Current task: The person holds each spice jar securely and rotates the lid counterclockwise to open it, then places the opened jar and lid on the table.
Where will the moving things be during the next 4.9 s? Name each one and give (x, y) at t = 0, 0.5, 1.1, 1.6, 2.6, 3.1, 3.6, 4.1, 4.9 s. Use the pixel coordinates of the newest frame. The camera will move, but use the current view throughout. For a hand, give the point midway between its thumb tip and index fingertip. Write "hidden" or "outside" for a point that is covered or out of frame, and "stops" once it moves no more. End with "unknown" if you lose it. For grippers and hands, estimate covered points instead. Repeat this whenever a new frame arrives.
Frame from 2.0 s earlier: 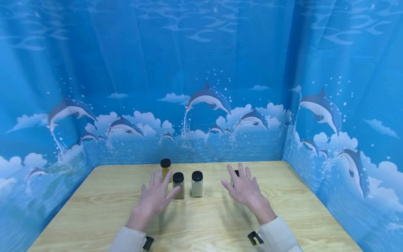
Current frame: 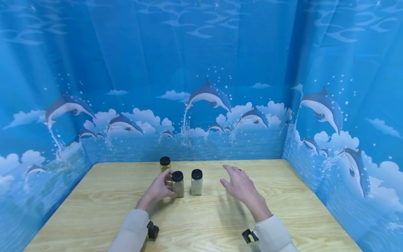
glass jar of brown spice: (178, 188) (178, 189) (179, 192) (181, 197) (182, 200) (183, 201) (186, 203) stops
black lid of the brown spice jar: (178, 176) (177, 177) (178, 180) (179, 185) (181, 189) (183, 189) (185, 191) stops
left hand: (175, 187) (175, 188) (175, 192) (177, 196) (178, 201) (180, 202) (183, 203) stops
right hand: (222, 173) (220, 174) (218, 174) (207, 176) (193, 186) (193, 188) (193, 189) (189, 191) (184, 192)

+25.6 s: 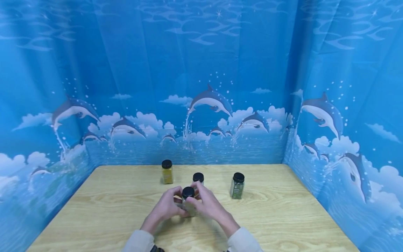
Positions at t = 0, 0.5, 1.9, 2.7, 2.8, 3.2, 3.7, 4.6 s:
glass jar of brown spice: (189, 205) (189, 205) (189, 205) (188, 205) (188, 205) (189, 205) (189, 205) (173, 201)
black lid of the brown spice jar: (188, 193) (188, 192) (188, 192) (188, 193) (188, 193) (188, 193) (188, 192) (192, 185)
left hand: (186, 208) (186, 208) (186, 208) (186, 208) (186, 208) (186, 208) (186, 208) (171, 204)
right hand: (187, 194) (188, 192) (188, 190) (188, 193) (188, 192) (187, 190) (185, 191) (188, 185)

